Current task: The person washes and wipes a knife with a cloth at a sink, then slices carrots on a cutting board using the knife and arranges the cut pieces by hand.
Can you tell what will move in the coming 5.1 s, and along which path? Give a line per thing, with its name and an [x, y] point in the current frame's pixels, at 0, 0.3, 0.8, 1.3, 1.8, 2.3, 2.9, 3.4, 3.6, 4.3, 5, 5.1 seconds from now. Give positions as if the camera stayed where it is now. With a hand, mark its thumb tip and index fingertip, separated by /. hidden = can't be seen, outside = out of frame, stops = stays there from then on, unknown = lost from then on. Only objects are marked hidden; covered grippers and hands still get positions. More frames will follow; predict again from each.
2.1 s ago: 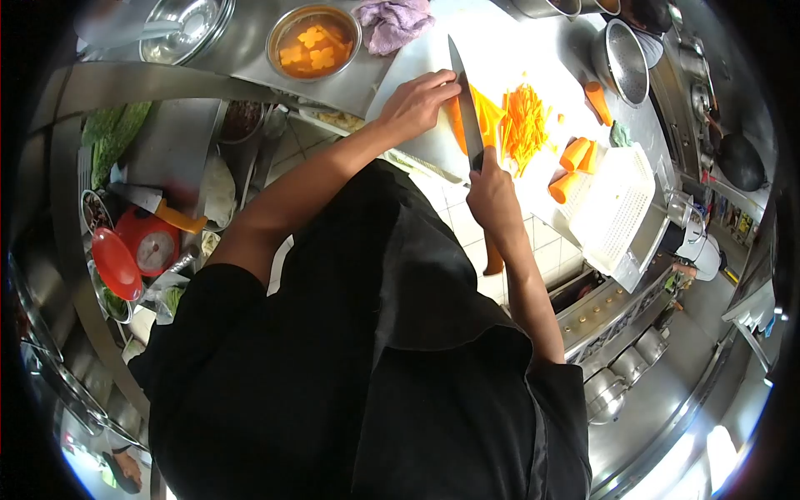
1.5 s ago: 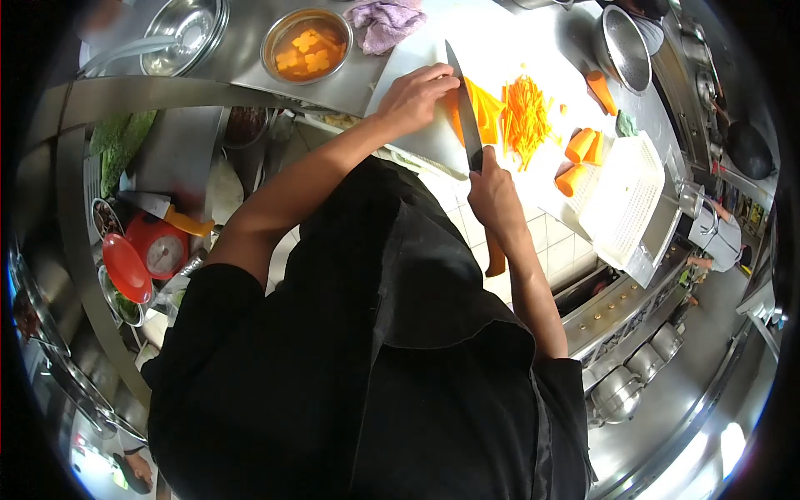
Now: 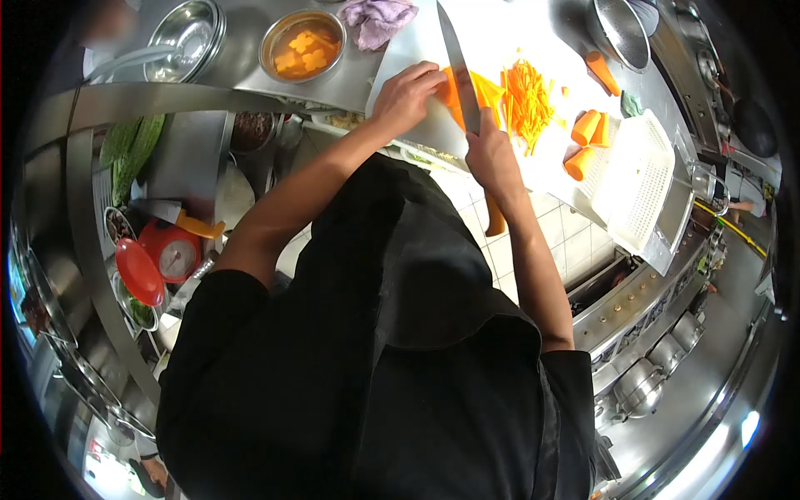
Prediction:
large knife with orange handle: [470, 110] [469, 120] [463, 123] [464, 107] [452, 100] [464, 113] [452, 99] [489, 114] [543, 128] [623, 193] [567, 74] [579, 77]
carrot chunk: [449, 92] [446, 94] [444, 92] [446, 91] [443, 89] [443, 90] [440, 88] [435, 90] [424, 90] [560, 90] stops
left hand: [435, 86]/[444, 77] [436, 85]/[446, 75] [434, 86]/[445, 76] [436, 86]/[446, 75] [435, 87]/[444, 75] [435, 87]/[443, 76] [436, 85]/[442, 77] [435, 96]/[441, 85] [431, 97]/[437, 83] [586, 124]/[600, 114] [441, 92]/[478, 74] [438, 92]/[472, 79]
right hand: [468, 135]/[479, 118] [474, 147]/[479, 134] [465, 152]/[472, 135] [466, 133]/[477, 120] [452, 127]/[460, 112] [465, 140]/[475, 121] [449, 123]/[457, 104] [488, 132]/[489, 111] [539, 146]/[541, 129] [616, 213]/[615, 207] [578, 94]/[587, 80] [568, 102]/[579, 87]

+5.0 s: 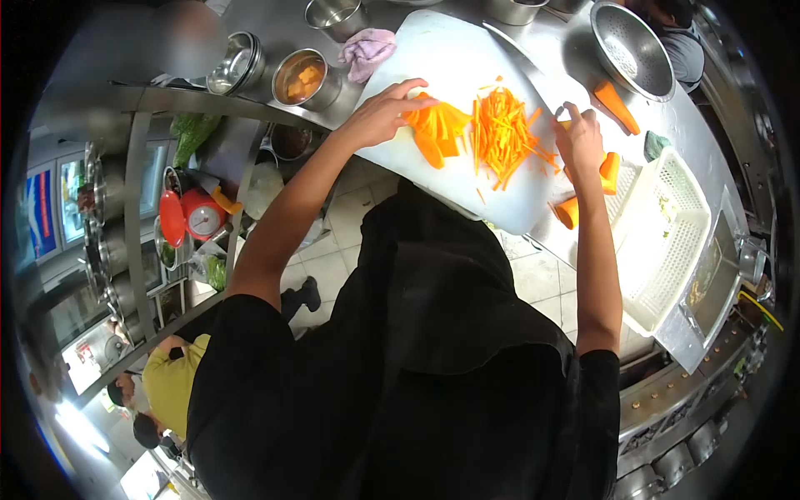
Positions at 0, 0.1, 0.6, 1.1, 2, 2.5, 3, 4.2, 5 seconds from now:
left hand: [403, 119]/[434, 101] [403, 119]/[431, 106] [398, 118]/[410, 110] [403, 115]/[418, 108] [403, 124]/[432, 99] [422, 154]/[444, 105] [435, 146]/[452, 117] [435, 155]/[459, 124] [436, 155]/[457, 121]
right hand: [558, 120]/[567, 102] [541, 127]/[551, 108] [438, 170]/[448, 174] [433, 164]/[434, 171] [423, 134]/[434, 137] [454, 142]/[465, 129] [460, 147]/[468, 119] [458, 148]/[473, 132] [462, 142]/[473, 129]

